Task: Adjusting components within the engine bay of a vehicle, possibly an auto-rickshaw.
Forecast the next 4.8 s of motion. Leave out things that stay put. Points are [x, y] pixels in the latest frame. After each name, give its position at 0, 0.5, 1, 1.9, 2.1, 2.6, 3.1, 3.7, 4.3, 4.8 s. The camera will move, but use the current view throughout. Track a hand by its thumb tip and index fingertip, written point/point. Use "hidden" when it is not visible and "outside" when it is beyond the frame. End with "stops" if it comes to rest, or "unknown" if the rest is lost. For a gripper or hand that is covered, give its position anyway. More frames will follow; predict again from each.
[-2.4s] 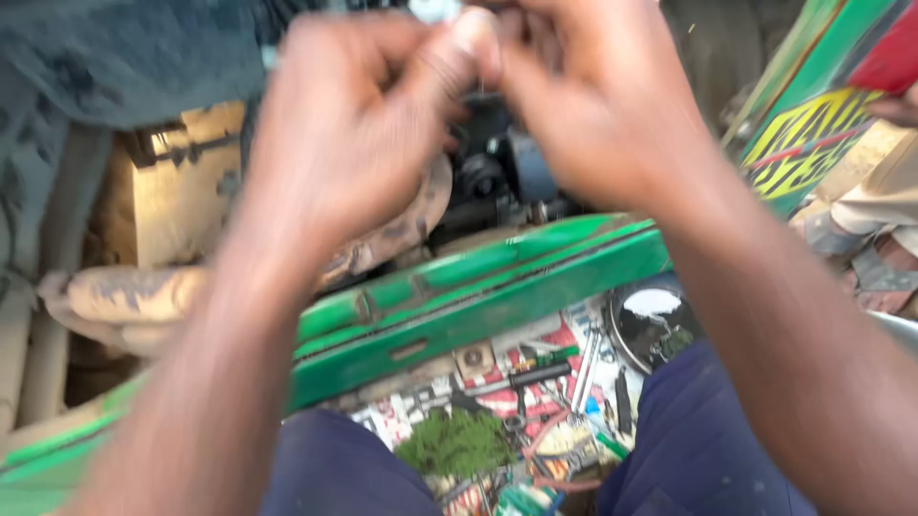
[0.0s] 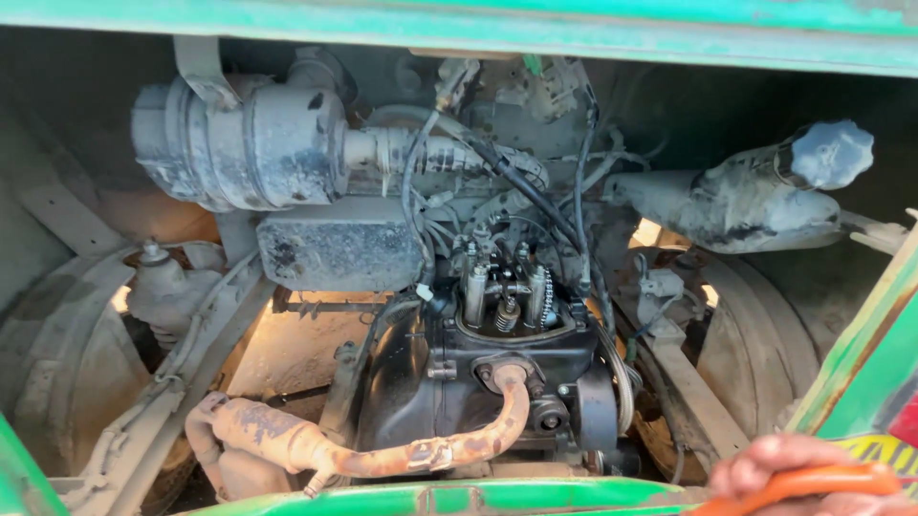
orange-handled pliers: hidden [672, 336] [622, 267] [592, 245] [580, 239] [553, 233] [555, 240] [557, 243] [550, 241] [632, 276]
small open-ended steel spanner: hidden [485, 457] [518, 317] stops

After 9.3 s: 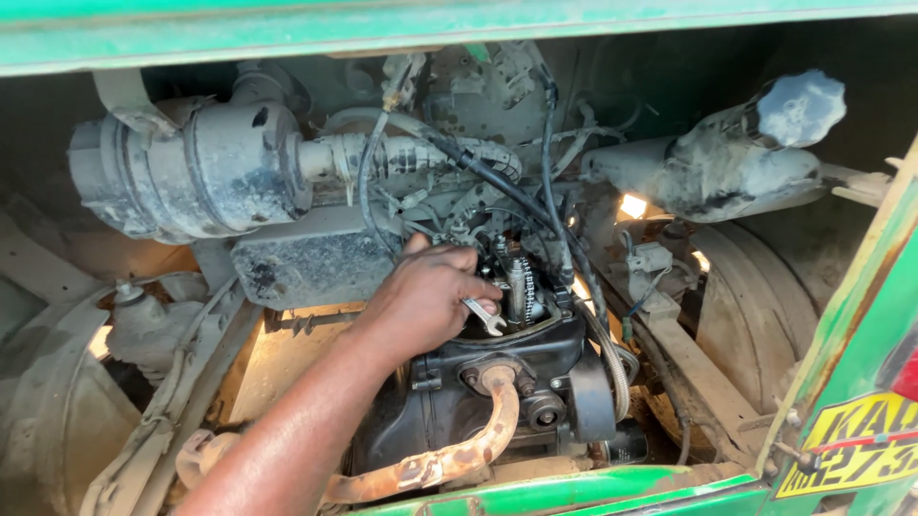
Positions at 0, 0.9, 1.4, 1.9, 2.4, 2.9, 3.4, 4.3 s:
orange-handled pliers: hidden hidden hidden [515, 446] [491, 213] [477, 203] [484, 181] [490, 171]
small open-ended steel spanner: [483, 317] hidden hidden [780, 416] [635, 448] [615, 444] [568, 419] [493, 302]
left hand: [459, 307]/[493, 300] [488, 506]/[508, 436] unknown

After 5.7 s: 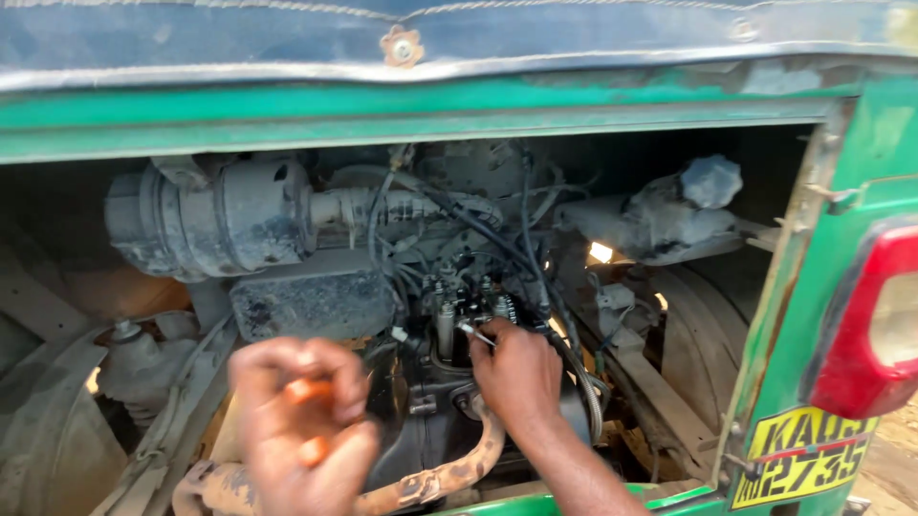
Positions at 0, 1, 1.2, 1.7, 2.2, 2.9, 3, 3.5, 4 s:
orange-handled pliers: [310, 419] [245, 434] [245, 426] [343, 334] [451, 263] [406, 276] [403, 275] [397, 288] [366, 294]
small open-ended steel spanner: [478, 335] [484, 335] [485, 336] [499, 332] [488, 327] [486, 329] [485, 327] [496, 323] [488, 338]
left hand: [368, 420]/[311, 363] [238, 435]/[204, 410] [199, 408]/[181, 404] [320, 324]/[327, 251] [446, 238]/[457, 201] [400, 256]/[405, 209] [398, 261]/[403, 214] [388, 274]/[397, 229] [356, 287]/[364, 237]
right hand: [472, 341]/[484, 334] [483, 340]/[488, 330] [482, 339]/[486, 331] [484, 339]/[502, 327] [501, 334]/[485, 320] [528, 341]/[485, 315] [527, 341]/[487, 317] [483, 333]/[503, 318] [477, 335]/[485, 331]

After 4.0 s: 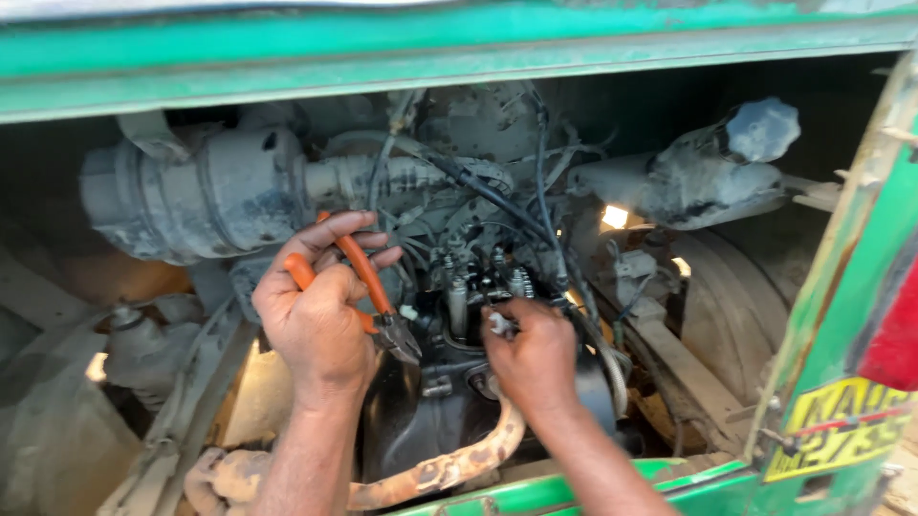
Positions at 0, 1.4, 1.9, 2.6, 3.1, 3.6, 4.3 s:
orange-handled pliers: [363, 288] [468, 206] [483, 209] [473, 199] [483, 189] stops
small open-ended steel spanner: [502, 325] [569, 356] [563, 355] [548, 337] [513, 303] [503, 307] [497, 308]
left hand: [352, 280]/[358, 223] [490, 198]/[457, 147] [509, 210]/[500, 150] [528, 179]/[499, 157] [505, 195]/[498, 189] [497, 198]/[486, 193] [499, 200]/[480, 200]
right hand: [489, 322]/[498, 317] [552, 365]/[560, 319] [543, 368]/[556, 323] [546, 348]/[543, 319] [529, 317]/[506, 296] [526, 312]/[499, 301] [517, 308]/[499, 302]

